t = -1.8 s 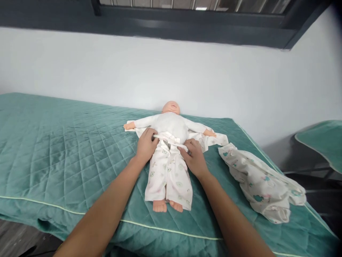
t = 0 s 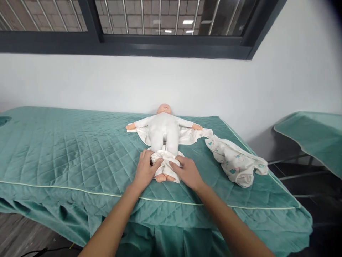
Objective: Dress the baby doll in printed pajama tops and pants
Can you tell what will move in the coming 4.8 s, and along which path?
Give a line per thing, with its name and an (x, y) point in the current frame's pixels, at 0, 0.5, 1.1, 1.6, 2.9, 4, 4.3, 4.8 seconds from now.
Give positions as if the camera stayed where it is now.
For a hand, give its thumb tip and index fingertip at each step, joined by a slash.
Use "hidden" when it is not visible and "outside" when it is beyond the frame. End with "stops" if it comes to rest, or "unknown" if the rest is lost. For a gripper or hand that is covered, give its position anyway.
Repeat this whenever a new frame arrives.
baby doll with white cloth body: (164, 127) (164, 127) (164, 127) (164, 127) (164, 127) (152, 121) (122, 119) (103, 121)
white pajama pants with pale green print: (165, 163) (165, 165) (165, 185) (173, 214) (115, 144) (125, 154) stops
left hand: (160, 158)/(156, 158) (165, 184)/(160, 164) (162, 194)/(161, 189) (159, 202)/(149, 183) (85, 76)/(90, 107) (140, 116)/(144, 120) (113, 118)/(118, 123) (94, 121)/(94, 121)
right hand: (170, 160)/(175, 166) (167, 177)/(170, 165) (182, 186)/(177, 179) (184, 221)/(182, 204) (107, 138)/(100, 125) (152, 104)/(156, 108) (128, 105)/(133, 106) (135, 109)/(141, 111)

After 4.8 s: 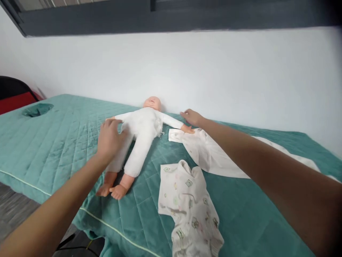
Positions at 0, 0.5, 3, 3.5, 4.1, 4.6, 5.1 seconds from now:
white pajama pants with pale green print: (188, 207) (241, 248) hidden hidden hidden hidden hidden
white pajama top with pale print: (211, 153) (283, 184) hidden hidden hidden hidden hidden
white pajama top with teal print: outside outside outside outside outside outside (304, 235)
left hand: (134, 130)/(133, 128) (226, 198)/(223, 190) outside unknown
right hand: (180, 113)/(184, 115) (252, 147)/(247, 146) unknown

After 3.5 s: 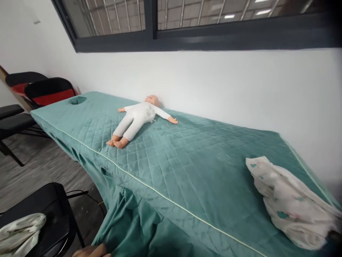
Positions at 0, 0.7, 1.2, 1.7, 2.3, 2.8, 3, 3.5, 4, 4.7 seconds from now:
white pajama top with teal print: (291, 201) (291, 201) (283, 205) (208, 166) (200, 171) (196, 171) (196, 171) (203, 173) (204, 175) (207, 134)
white pajama pants with teal print: hidden hidden hidden (227, 185) (223, 185) (233, 186) (299, 200) (305, 214) (329, 230) (329, 230)

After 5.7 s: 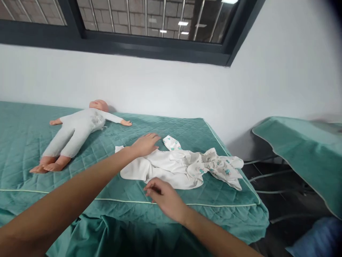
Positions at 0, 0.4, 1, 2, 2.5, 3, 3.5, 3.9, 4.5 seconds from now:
white pajama top with teal print: (163, 166) (161, 170) (154, 158) (156, 143) (154, 155) (152, 150) (151, 146) (149, 146) (150, 148)
left hand: (159, 147)/(162, 140) (154, 156)/(156, 151) (142, 125)/(147, 124) (115, 121)/(118, 119) (142, 141)/(146, 140) (141, 135)/(142, 126) (139, 134)/(141, 131) (135, 157)/(132, 163) (112, 134)/(114, 132)
right hand: (147, 190)/(145, 190) (169, 155)/(166, 150) (176, 143)/(175, 153) (197, 131)/(193, 128) (165, 145)/(163, 138) (158, 139)/(164, 129) (159, 137)/(162, 132) (161, 156)/(164, 160) (144, 142)/(142, 139)

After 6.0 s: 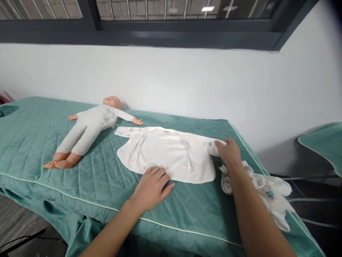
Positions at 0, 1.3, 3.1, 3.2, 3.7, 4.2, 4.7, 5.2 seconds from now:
baby doll with white cloth body: (95, 119) (95, 119) (170, 140) (168, 141) (169, 140) (171, 141) stops
white pajama top with teal print: (167, 153) (154, 148) (154, 148) (184, 163) (140, 154) (138, 148) (138, 150) (142, 151)
left hand: (174, 184)/(168, 184) (119, 151)/(123, 147) (150, 135)/(153, 142) (147, 134)/(148, 138) (144, 133)/(142, 135) (136, 129)/(136, 129) (142, 129)/(142, 133) (139, 135)/(137, 136)
right hand: (216, 141)/(220, 141) (157, 161)/(156, 167) (172, 111)/(177, 113) (162, 113)/(166, 114) (143, 129)/(148, 126) (142, 125)/(152, 128) (144, 128)/(152, 128) (194, 128)/(194, 128)

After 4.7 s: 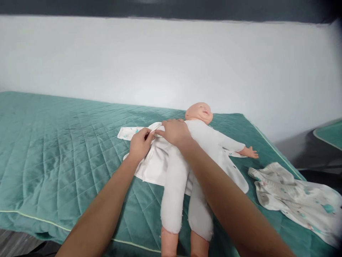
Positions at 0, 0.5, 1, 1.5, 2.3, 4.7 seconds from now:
baby doll with white cloth body: (193, 144) (192, 145) (189, 143) (186, 145) (191, 142) (192, 153)
white pajama top with teal print: (155, 163) (158, 161) (157, 161) (232, 191) (224, 178) (229, 145)
left hand: (153, 131)/(153, 136) (149, 138)/(146, 139) (157, 131)/(153, 137) (185, 125)/(181, 129) (223, 131)/(223, 130) (204, 128)/(200, 129)
right hand: (156, 129)/(164, 128) (221, 129)/(217, 127) (216, 133)/(214, 130) (201, 140)/(198, 128) (236, 133)/(231, 132) (221, 161)/(210, 141)

